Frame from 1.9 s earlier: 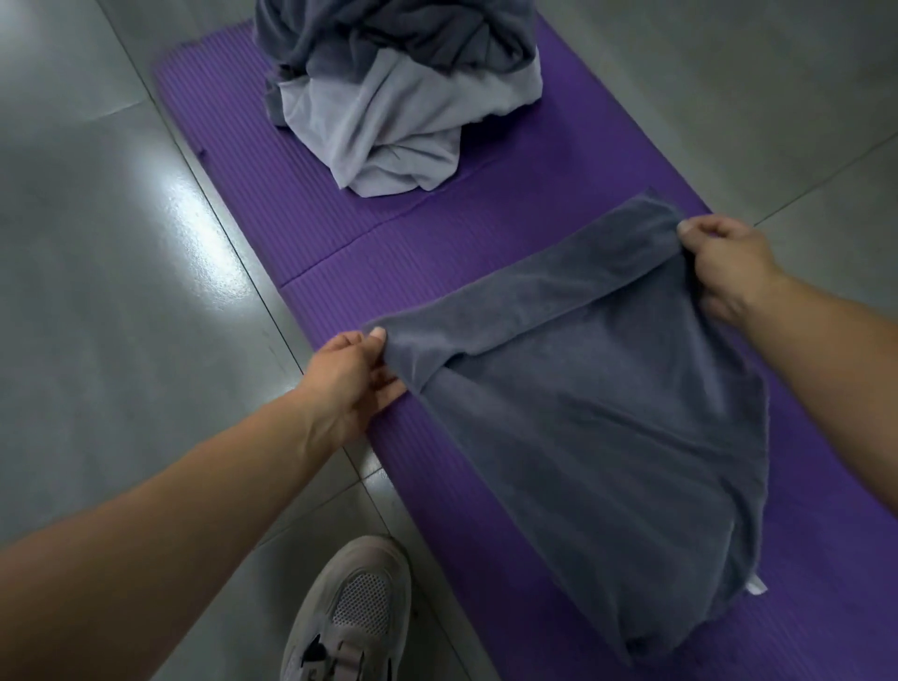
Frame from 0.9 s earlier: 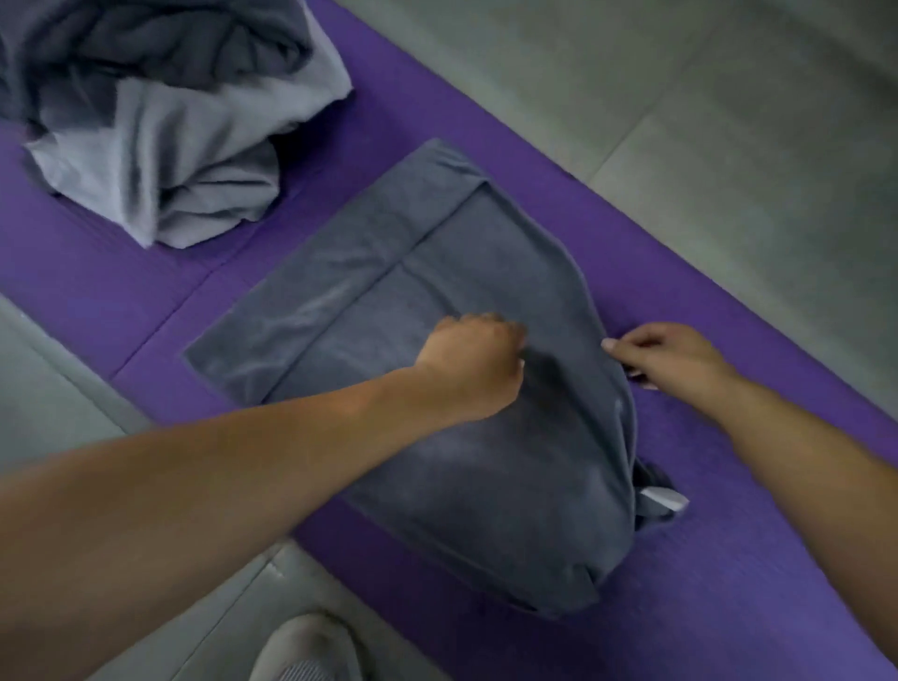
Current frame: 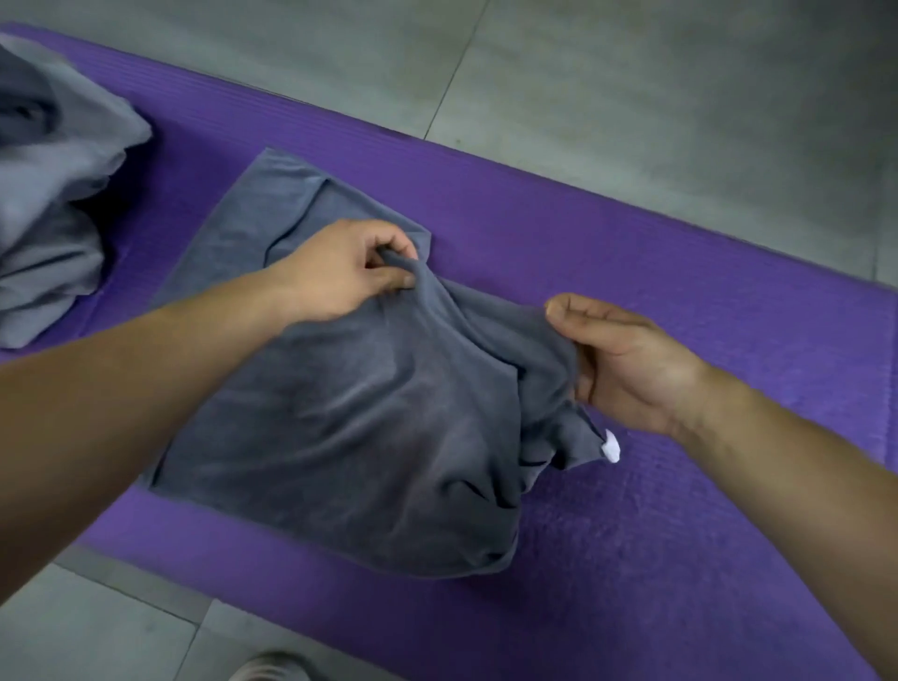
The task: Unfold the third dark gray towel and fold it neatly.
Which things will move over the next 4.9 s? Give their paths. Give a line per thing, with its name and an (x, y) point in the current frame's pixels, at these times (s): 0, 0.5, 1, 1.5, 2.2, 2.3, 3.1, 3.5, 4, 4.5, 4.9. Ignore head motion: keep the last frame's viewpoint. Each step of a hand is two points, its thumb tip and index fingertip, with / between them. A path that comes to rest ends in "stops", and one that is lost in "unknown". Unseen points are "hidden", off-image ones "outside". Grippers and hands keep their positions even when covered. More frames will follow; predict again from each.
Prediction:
dark gray towel with white logo: (365, 386) (391, 388) (393, 382) (484, 431) (581, 452) (581, 443) (485, 348) (489, 345) (504, 354) (514, 377) (523, 395)
left hand: (413, 279)/(416, 270) (569, 348)/(608, 295) (614, 329)/(600, 326) (855, 499)/(840, 434) outside/(872, 406) outside/(862, 392) (821, 530)/(796, 456) (827, 543)/(801, 457) (805, 563)/(772, 473) (832, 572)/(791, 477) (823, 540)/(791, 448)
right hand: (547, 314)/(544, 327) (652, 383)/(637, 387) (750, 460)/(747, 472) outside outside outside outside outside (839, 629)/(866, 640) outside outside

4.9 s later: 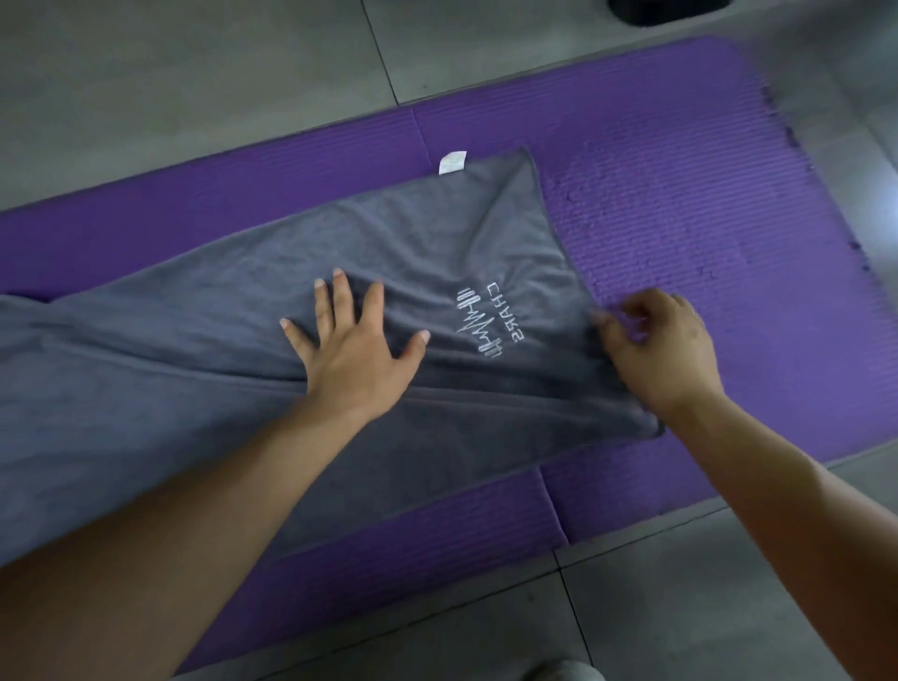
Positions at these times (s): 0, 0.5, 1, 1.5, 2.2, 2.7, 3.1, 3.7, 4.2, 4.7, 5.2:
dark gray towel with white logo: (253, 372) (303, 409) (310, 383) (310, 383) (224, 373) (7, 428) (123, 385) (269, 339) (303, 338) (297, 349) (270, 391)
left hand: (421, 333)/(374, 280) (360, 257)/(317, 216) (136, 318)/(129, 304) outside outside outside outside (434, 446)/(427, 462) (532, 435)/(518, 453) (313, 427)/(312, 419) (119, 552)/(100, 571)
right hand: (598, 317)/(620, 317) (458, 210)/(474, 170) (276, 291)/(301, 278) outside outside outside outside (321, 113)/(316, 90) (434, 158)/(425, 117) (348, 218)/(344, 204) (81, 251)/(97, 218)

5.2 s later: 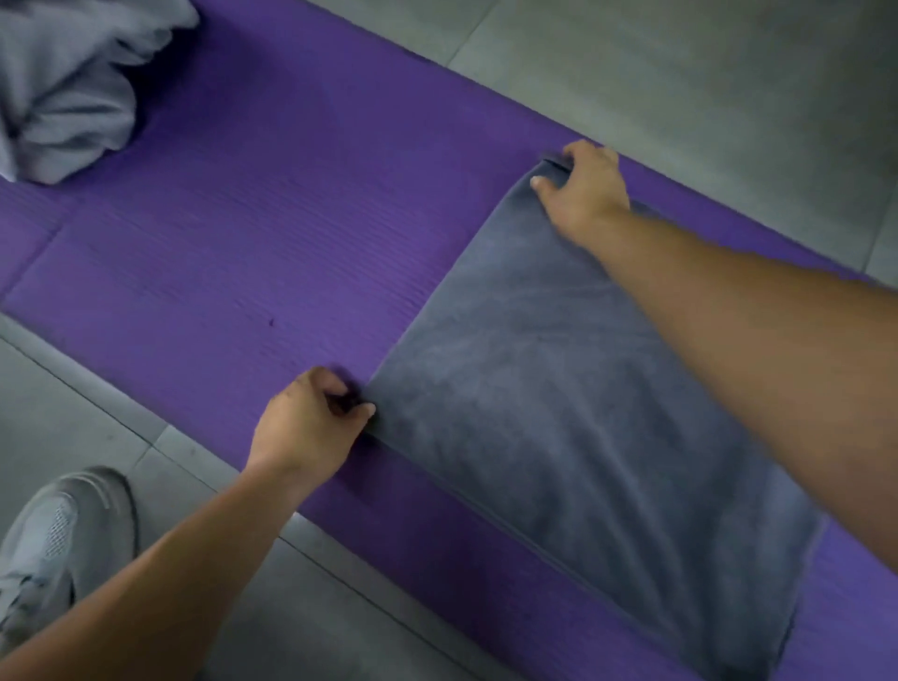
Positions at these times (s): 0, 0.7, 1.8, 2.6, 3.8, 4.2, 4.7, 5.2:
dark gray towel with white logo: (589, 414) (555, 362) (513, 355) (418, 273) (535, 337) (523, 340) (526, 359) (529, 343)
left hand: (369, 405)/(349, 406) (309, 384)/(307, 404) (264, 364)/(262, 379) (162, 285)/(161, 293) (499, 474)/(483, 444) (507, 483)/(466, 397) (379, 393)/(361, 380) (375, 405)/(358, 409)
right hand: (539, 176)/(562, 158) (506, 114)/(522, 129) (492, 109)/(504, 110) outside (622, 268)/(622, 249) (551, 304)/(572, 253) (516, 205)/(504, 184) (542, 190)/(533, 171)

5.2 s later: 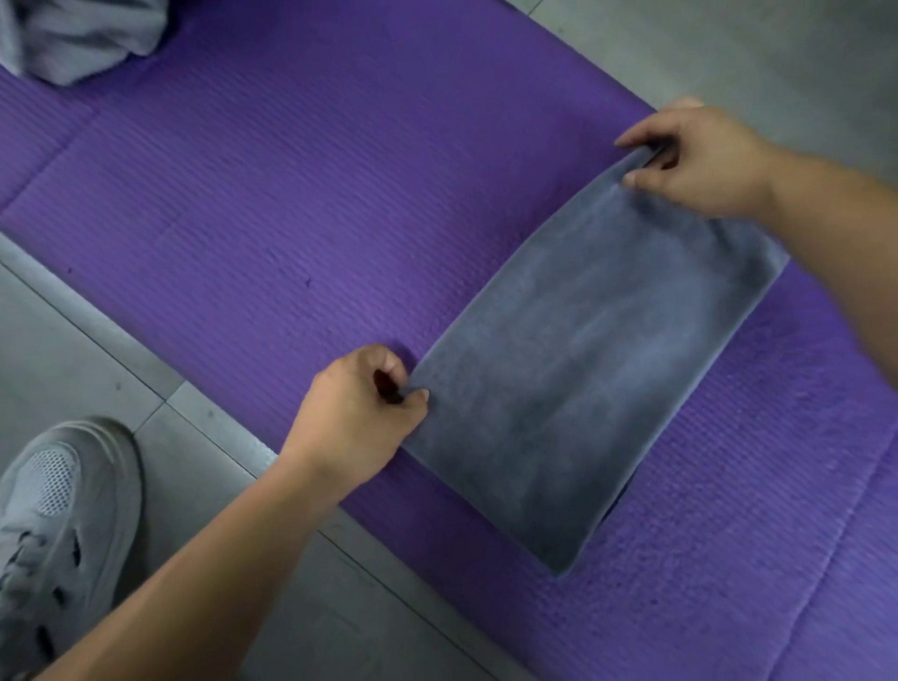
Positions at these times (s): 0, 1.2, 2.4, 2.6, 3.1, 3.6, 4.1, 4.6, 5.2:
dark gray towel with white logo: (589, 344) (636, 360) (631, 357) (631, 357) (630, 369) (641, 367) (897, 328) outside outside
left hand: (423, 392)/(407, 395) (562, 518)/(535, 521) (594, 488)/(566, 403) (593, 486)/(566, 402) (584, 356)/(570, 324) (670, 348)/(641, 341) outside outside outside
right hand: (629, 178)/(620, 154) (758, 243)/(778, 203) (635, 316)/(657, 263) (682, 255)/(721, 215) (688, 371)/(717, 359) (696, 377)/(690, 375) outside outside outside

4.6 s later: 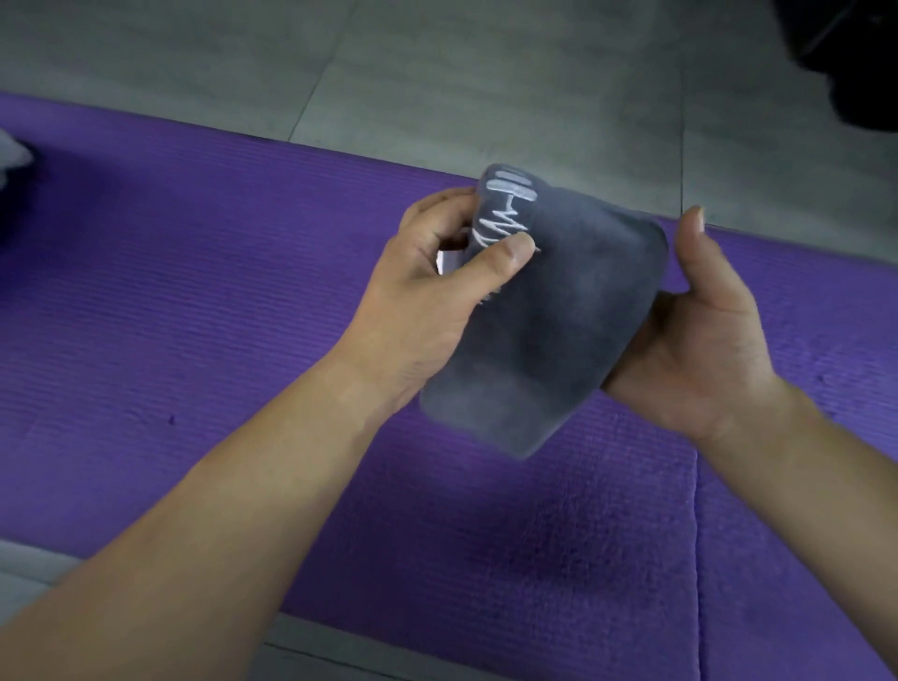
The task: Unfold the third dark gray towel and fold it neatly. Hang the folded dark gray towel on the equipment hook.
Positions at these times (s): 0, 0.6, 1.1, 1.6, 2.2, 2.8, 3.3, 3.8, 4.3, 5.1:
dark gray towel with white logo: (554, 309) (542, 308) (536, 283) (526, 401) (521, 382) (485, 347) (486, 350) (491, 350) (490, 349) hidden
left hand: (528, 239)/(522, 212) (507, 248)/(512, 220) (520, 289)/(496, 216) (507, 277)/(477, 318) (498, 329)/(500, 329) (465, 309)/(461, 312) (466, 337)/(453, 278) (469, 342)/(434, 285) (495, 264)/(490, 284) unknown
right hand: (681, 214)/(551, 250) (618, 219)/(532, 255) (569, 325)/(597, 192) (548, 295)/(546, 306) (543, 338)/(557, 300) (508, 324)/(525, 283) (492, 326)/(494, 277) (523, 320)/(539, 277) (530, 303)/(536, 304) unknown

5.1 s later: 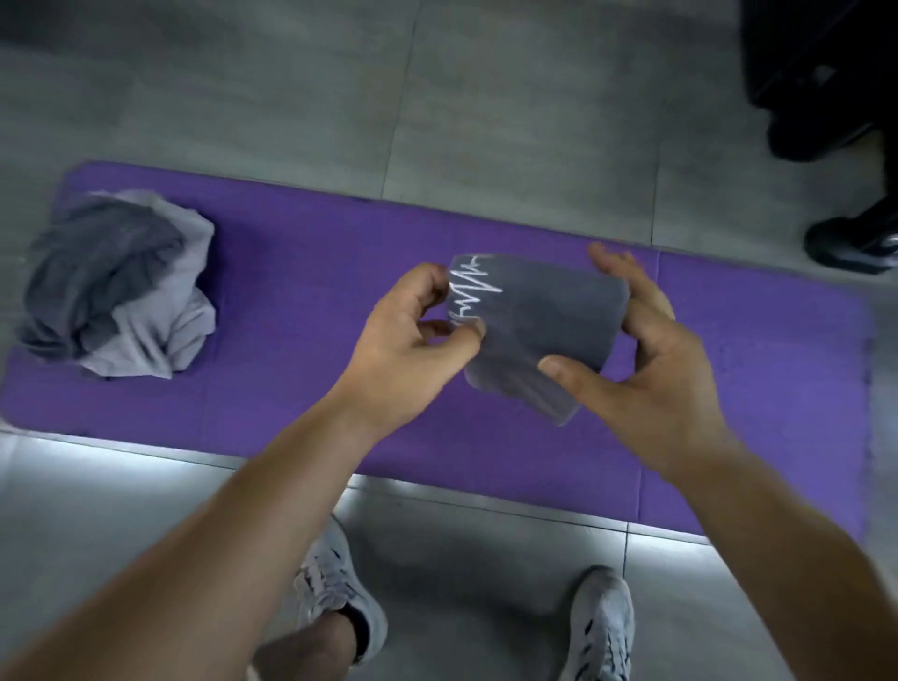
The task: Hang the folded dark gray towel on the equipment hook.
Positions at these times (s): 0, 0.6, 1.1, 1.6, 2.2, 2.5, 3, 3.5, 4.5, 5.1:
dark gray towel with white logo: (536, 326) hidden hidden hidden hidden hidden hidden hidden outside outside

